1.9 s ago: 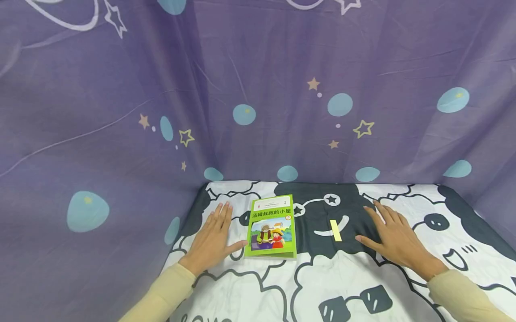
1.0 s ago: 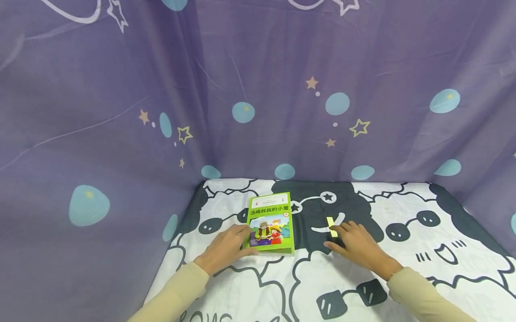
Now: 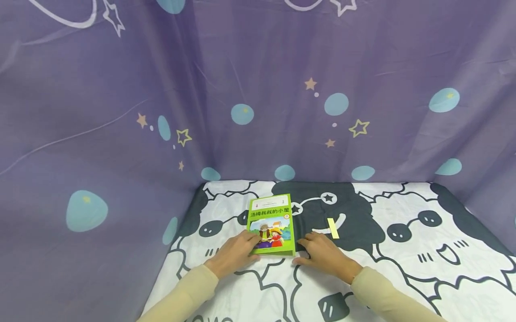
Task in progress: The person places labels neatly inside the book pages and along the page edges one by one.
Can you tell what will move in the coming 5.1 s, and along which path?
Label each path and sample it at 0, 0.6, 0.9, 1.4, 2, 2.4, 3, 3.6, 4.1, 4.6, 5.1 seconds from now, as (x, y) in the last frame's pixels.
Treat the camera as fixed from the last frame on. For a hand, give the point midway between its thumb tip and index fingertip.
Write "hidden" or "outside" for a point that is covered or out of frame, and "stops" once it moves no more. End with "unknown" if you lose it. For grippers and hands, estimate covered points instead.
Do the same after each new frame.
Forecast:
green children's book: (270, 225) (270, 225) (270, 223) (271, 223) (270, 226) (260, 224) (252, 225) stops
left hand: (256, 248) (255, 248) (255, 246) (250, 240) (248, 241) (244, 241) (242, 238) (241, 240) (239, 240) stops
right hand: (290, 252) (289, 255) (289, 252) (289, 253) (290, 253) (289, 252) (289, 252) (290, 253) (290, 253) (309, 243) (332, 236)

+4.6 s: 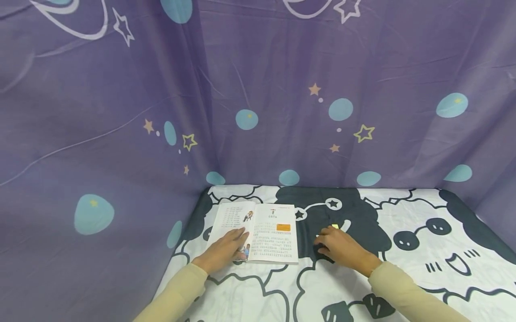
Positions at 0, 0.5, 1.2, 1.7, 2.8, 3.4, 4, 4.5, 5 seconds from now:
right hand: (312, 248) (337, 243) (334, 241) (334, 239) (330, 227) (330, 224) (330, 226) (332, 225) (333, 222)

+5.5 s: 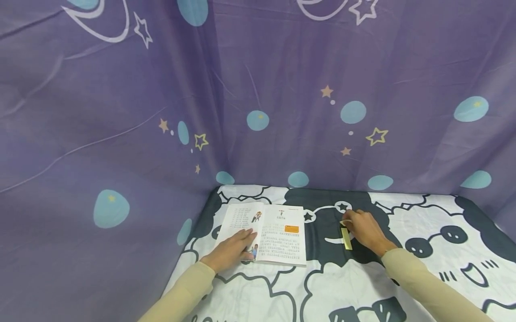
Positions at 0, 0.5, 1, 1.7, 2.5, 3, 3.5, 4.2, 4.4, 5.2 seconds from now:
yellow sticky label: (343, 224) (338, 222) (331, 220) (318, 215) (304, 212) stops
right hand: (339, 221) (333, 221) (327, 219) (315, 216) (301, 210) (296, 211) (295, 212) (294, 214) (294, 214) (298, 219)

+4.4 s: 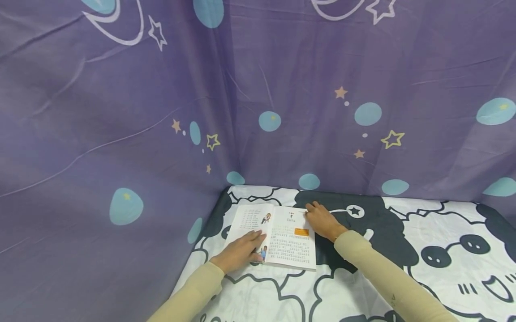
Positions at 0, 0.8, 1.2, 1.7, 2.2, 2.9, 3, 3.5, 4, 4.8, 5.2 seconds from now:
right hand: (304, 216) (309, 221) (326, 227) (341, 238) (351, 253) (352, 248) (352, 248) (349, 240) (349, 236) (350, 234) (351, 233)

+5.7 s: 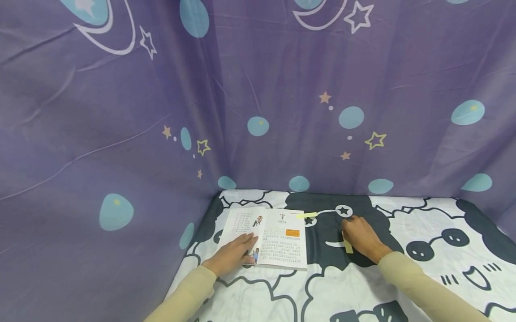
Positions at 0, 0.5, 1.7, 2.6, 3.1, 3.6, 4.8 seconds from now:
yellow sticky label: hidden hidden (345, 235) (342, 229) (336, 226) (329, 226) (308, 221)
right hand: (341, 231) (341, 232) (341, 230) (337, 226) (332, 226) (325, 226) (305, 222)

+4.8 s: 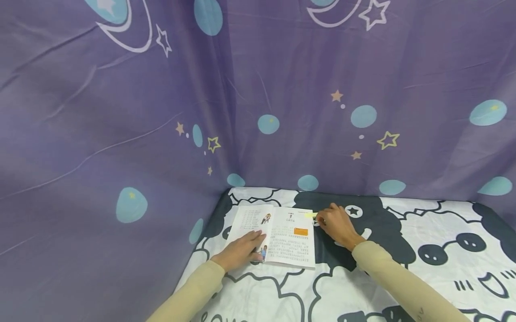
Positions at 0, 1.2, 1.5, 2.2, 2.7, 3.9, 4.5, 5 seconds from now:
yellow sticky label: (317, 220) (310, 223) (307, 224) (307, 224) (309, 225) (317, 224) stops
right hand: (313, 222) (303, 224) (304, 225) (304, 225) (305, 229) (340, 242) (349, 253) (350, 254)

